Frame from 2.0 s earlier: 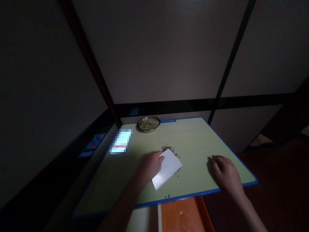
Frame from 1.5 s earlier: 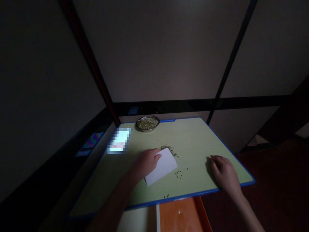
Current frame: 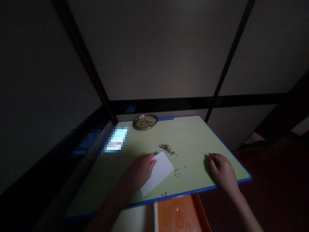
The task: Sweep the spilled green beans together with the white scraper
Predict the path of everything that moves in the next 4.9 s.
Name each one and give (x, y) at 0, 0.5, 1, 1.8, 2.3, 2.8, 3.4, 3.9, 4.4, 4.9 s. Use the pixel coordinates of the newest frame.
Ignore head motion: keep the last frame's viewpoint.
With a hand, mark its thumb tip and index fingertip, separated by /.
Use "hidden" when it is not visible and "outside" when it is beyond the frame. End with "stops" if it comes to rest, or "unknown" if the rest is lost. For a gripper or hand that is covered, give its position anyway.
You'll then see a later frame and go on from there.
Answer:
white plastic scraper: (156, 173) (159, 169) (164, 172) (171, 165) (159, 172) (167, 174) (173, 174) (175, 177) stops
left hand: (155, 160)/(156, 161) (157, 158)/(158, 158) (161, 161)/(160, 162) (170, 155)/(171, 154) (158, 160)/(157, 162) (164, 163)/(163, 164) (172, 163)/(171, 164) (177, 166)/(175, 167) stops

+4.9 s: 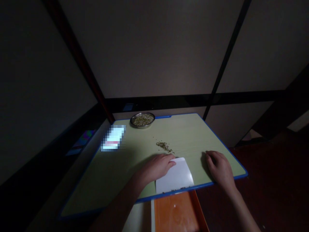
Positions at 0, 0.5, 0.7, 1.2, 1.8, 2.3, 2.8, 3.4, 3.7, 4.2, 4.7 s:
white plastic scraper: (173, 175) (174, 177) (174, 177) (158, 154) (161, 151) (188, 159) (183, 164) (188, 149) (175, 151) (176, 148) (166, 154)
pile of loose green beans: (164, 146) (164, 146) (164, 146) (164, 146) (164, 146) (164, 146) (164, 146) (164, 146) (161, 148) (154, 153) (152, 153)
left hand: (175, 163)/(174, 166) (175, 164)/(174, 166) (176, 165)/(174, 167) (154, 146)/(161, 144) (155, 143)/(155, 144) (133, 149)/(131, 156) (134, 151)/(133, 156) (136, 151)/(138, 148) (135, 151)/(138, 148) (131, 152)/(138, 147) (128, 154)/(137, 148)
right hand: (207, 156)/(206, 154) (207, 157)/(206, 154) (207, 156)/(205, 154) (207, 152)/(204, 149) (167, 151)/(166, 150) (190, 151)/(189, 150) (183, 155)/(184, 156) (188, 141)/(190, 141) (176, 144)/(177, 143) (176, 141)/(177, 141) (166, 145)/(166, 145)

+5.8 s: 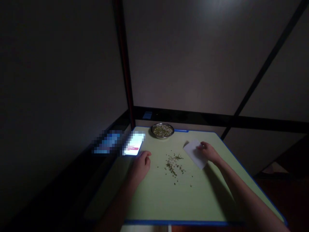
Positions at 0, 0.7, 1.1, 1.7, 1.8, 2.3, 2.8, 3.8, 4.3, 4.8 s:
white plastic scraper: (197, 154) (182, 147) (174, 148) (172, 155) (170, 155) (158, 160) (174, 167) (190, 145) (195, 142) (197, 153)
pile of loose green beans: (173, 166) (173, 166) (173, 166) (175, 169) (174, 168) (174, 170) (181, 172) (181, 168) stops
right hand: (198, 147)/(198, 146) (182, 143)/(184, 141) (175, 143)/(175, 141) (172, 150)/(169, 150) (170, 150)/(168, 149) (165, 157)/(162, 159) (179, 165)/(173, 170) (193, 145)/(190, 139) (195, 141)/(193, 133) (196, 151)/(191, 144)

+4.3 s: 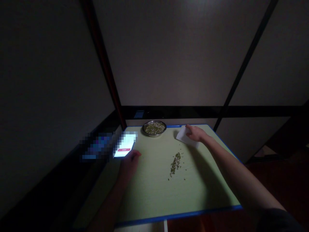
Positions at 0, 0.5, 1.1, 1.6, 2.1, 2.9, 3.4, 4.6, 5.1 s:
white plastic scraper: (188, 137) (191, 147) (194, 166) (197, 165) (197, 176) (202, 183) (205, 186) (195, 187) (201, 187)
pile of loose green beans: (176, 164) (176, 164) (175, 169) (176, 171) (175, 172) (175, 176) stops
right hand: (188, 135)/(186, 128) (190, 145)/(185, 139) (194, 162)/(187, 155) (193, 160)/(193, 154) (191, 171)/(189, 163) (197, 180)/(192, 171) (200, 182)/(197, 173) (190, 183)/(186, 173) (196, 183)/(191, 172)

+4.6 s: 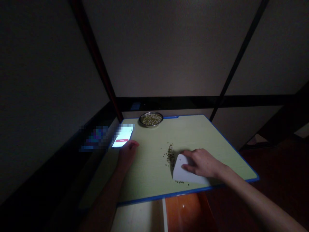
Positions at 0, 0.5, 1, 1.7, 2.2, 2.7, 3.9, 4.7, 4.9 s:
white plastic scraper: (190, 169) (196, 169) (195, 171) (188, 171) (187, 177) (187, 176) (191, 173) (184, 147) (186, 138)
pile of loose green beans: (170, 158) (170, 158) (170, 158) (170, 158) (170, 158) (170, 158) (170, 158) (168, 150) (171, 151)
left hand: (135, 145)/(138, 145) (135, 146)/(138, 145) (136, 145)/(138, 146) (137, 145)/(139, 146) (140, 148)/(141, 144) stops
right hand: (185, 167)/(182, 158) (191, 166)/(186, 157) (191, 169)/(186, 160) (183, 170)/(179, 163) (182, 175)/(177, 167) (181, 174)/(178, 169) (187, 167)/(186, 159) (180, 143)/(182, 136) (183, 134)/(186, 129)

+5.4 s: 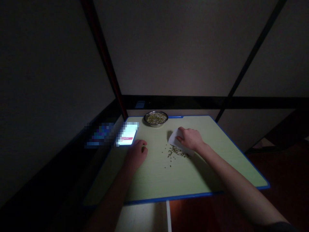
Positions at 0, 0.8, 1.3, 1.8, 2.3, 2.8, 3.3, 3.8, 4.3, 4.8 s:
white plastic scraper: (182, 142) (179, 139) (160, 138) (158, 143) (176, 142) (192, 162) (186, 160) (182, 149) (185, 151) (186, 166)
pile of loose green beans: (176, 153) (174, 155) (174, 155) (174, 155) (174, 155) (170, 154) (168, 153) (166, 153) (165, 150) (165, 150)
left hand: (144, 148)/(147, 146) (143, 147)/(146, 145) (139, 143)/(142, 142) (140, 141)/(141, 141) stops
right hand: (178, 137)/(181, 133) (176, 132)/(180, 129) (155, 137)/(158, 131) (157, 141)/(154, 139) (174, 136)/(172, 130) (192, 157)/(189, 152) (184, 154)/(182, 151) (180, 144)/(179, 139) (183, 145)/(182, 140) (184, 160)/(180, 153)

